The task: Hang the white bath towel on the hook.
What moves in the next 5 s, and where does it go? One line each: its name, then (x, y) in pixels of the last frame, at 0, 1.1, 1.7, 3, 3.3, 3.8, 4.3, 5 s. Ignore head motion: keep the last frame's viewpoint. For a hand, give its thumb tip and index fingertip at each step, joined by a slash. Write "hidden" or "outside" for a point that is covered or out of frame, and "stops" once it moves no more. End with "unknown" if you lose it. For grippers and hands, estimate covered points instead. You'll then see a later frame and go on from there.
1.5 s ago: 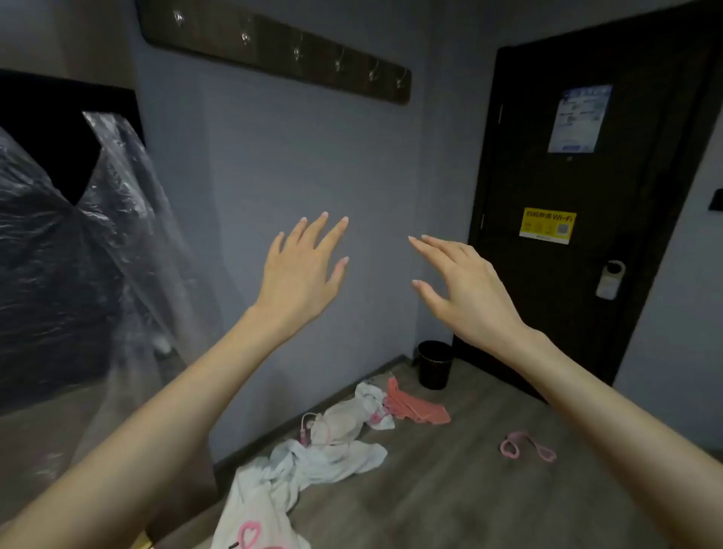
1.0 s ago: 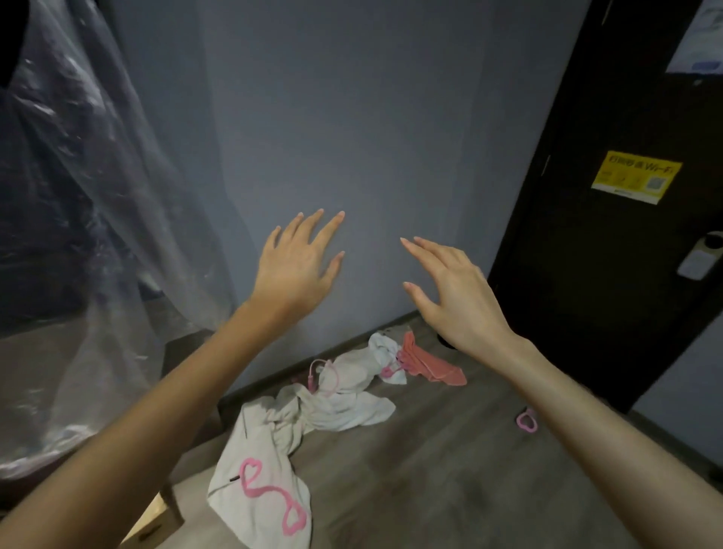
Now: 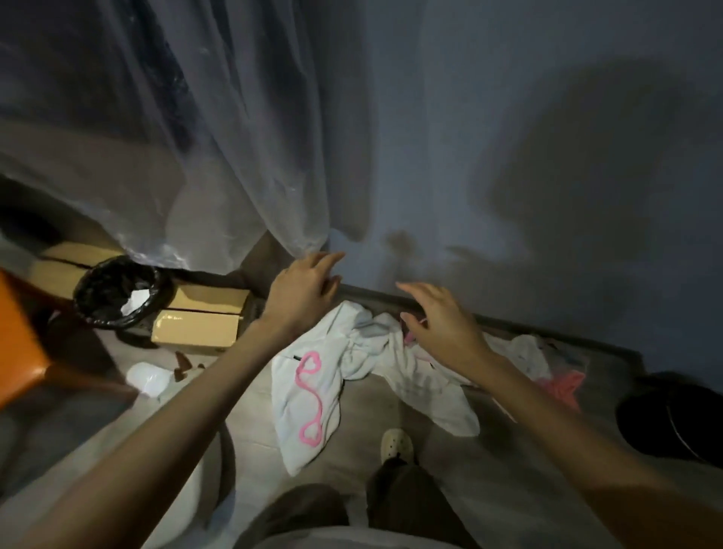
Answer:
white bath towel: (356, 345) (356, 345) (349, 349) (502, 113) (506, 162) (522, 200) (545, 176) (588, 163)
left hand: (339, 277)/(341, 249) (338, 357)/(331, 344) (330, 354)/(328, 351) (449, 28)/(409, 0) outside outside outside outside
right hand: (405, 311)/(400, 280) (358, 348)/(354, 332) (368, 325)/(369, 318) outside outside (601, 66)/(590, 46) outside outside

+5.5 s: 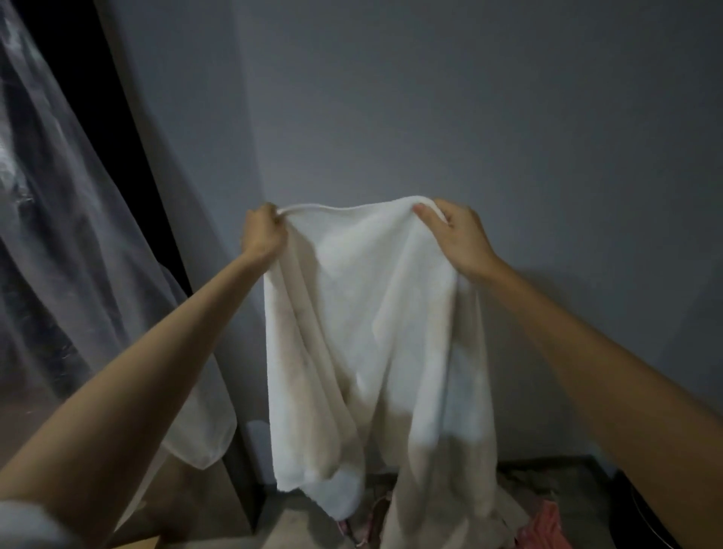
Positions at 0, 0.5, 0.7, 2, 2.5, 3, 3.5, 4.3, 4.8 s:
white bath towel: (378, 357) (400, 388) (400, 364) (280, 107) outside outside outside (205, 7) (209, 41)
left hand: (278, 218)/(277, 218) (365, 210)/(358, 229) (390, 204)/(375, 232) outside outside outside outside outside outside
right hand: (419, 203)/(424, 224) (406, 221)/(410, 233) (432, 169)/(431, 184) outside outside outside outside outside outside

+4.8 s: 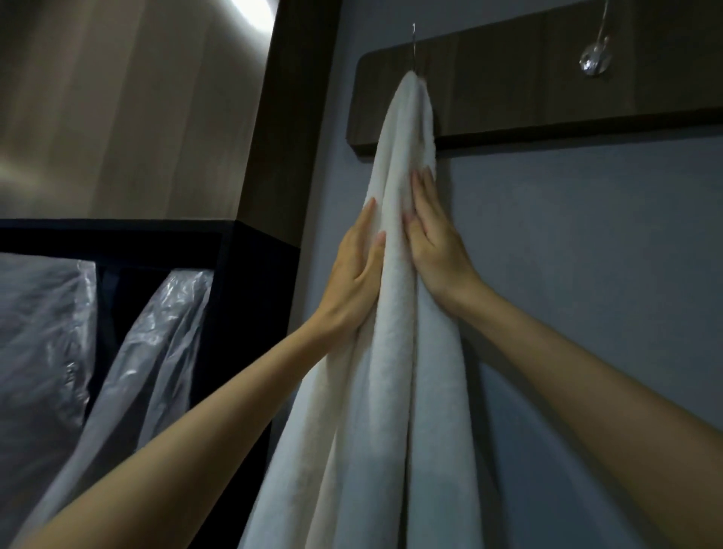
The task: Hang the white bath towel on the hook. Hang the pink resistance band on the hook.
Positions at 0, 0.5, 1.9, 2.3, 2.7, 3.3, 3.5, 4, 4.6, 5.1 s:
white bath towel: (384, 374) (369, 426) (394, 487) stops
left hand: (387, 233)/(372, 196) (387, 356)/(348, 290) unknown
right hand: (405, 208)/(419, 170) (411, 322)/(419, 270) unknown

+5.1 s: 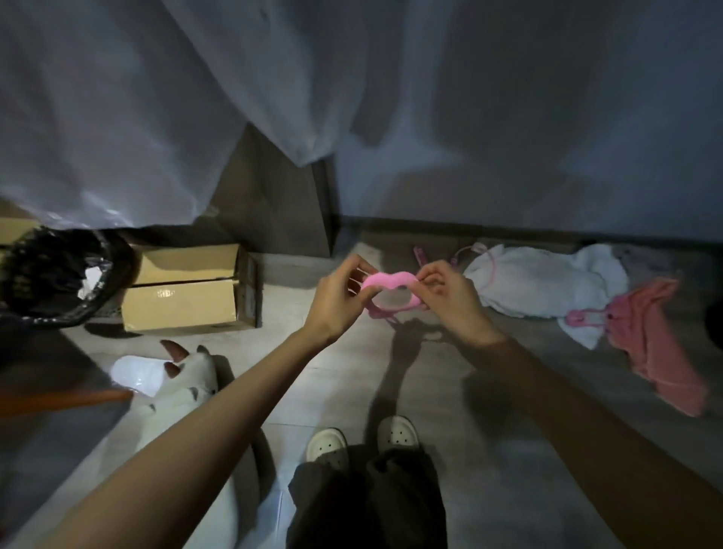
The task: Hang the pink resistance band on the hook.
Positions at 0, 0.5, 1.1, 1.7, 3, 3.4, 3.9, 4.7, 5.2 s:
pink resistance band with heart handles: (387, 311) outside hidden hidden hidden hidden hidden hidden hidden

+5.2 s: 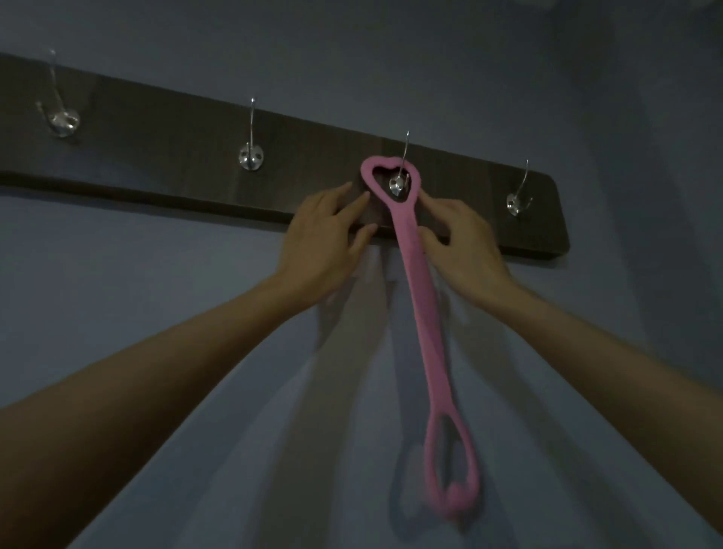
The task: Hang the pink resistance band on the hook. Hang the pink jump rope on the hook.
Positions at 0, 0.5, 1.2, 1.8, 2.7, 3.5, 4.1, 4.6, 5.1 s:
left hand: (372, 224)/(365, 187) (247, 461)/(268, 381) unknown
right hand: (419, 228)/(416, 191) (341, 534)/(344, 443) unknown

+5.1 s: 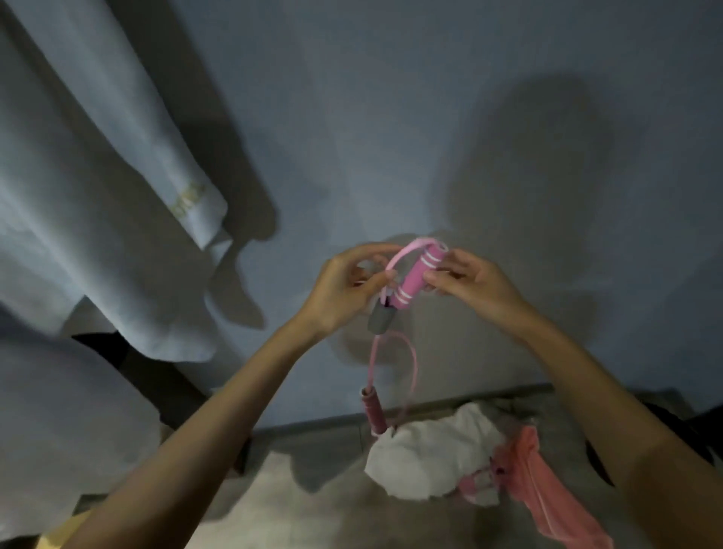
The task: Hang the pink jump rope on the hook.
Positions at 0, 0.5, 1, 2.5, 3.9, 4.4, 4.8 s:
pink jump rope: (383, 317) (440, 136) (561, 55) outside outside outside outside
left hand: (392, 274)/(402, 251) (454, 162)/(423, 97) (403, 142)/(408, 129) (700, 63)/(703, 61) unknown
right hand: (427, 280)/(423, 260) (509, 6)/outside outside outside unknown

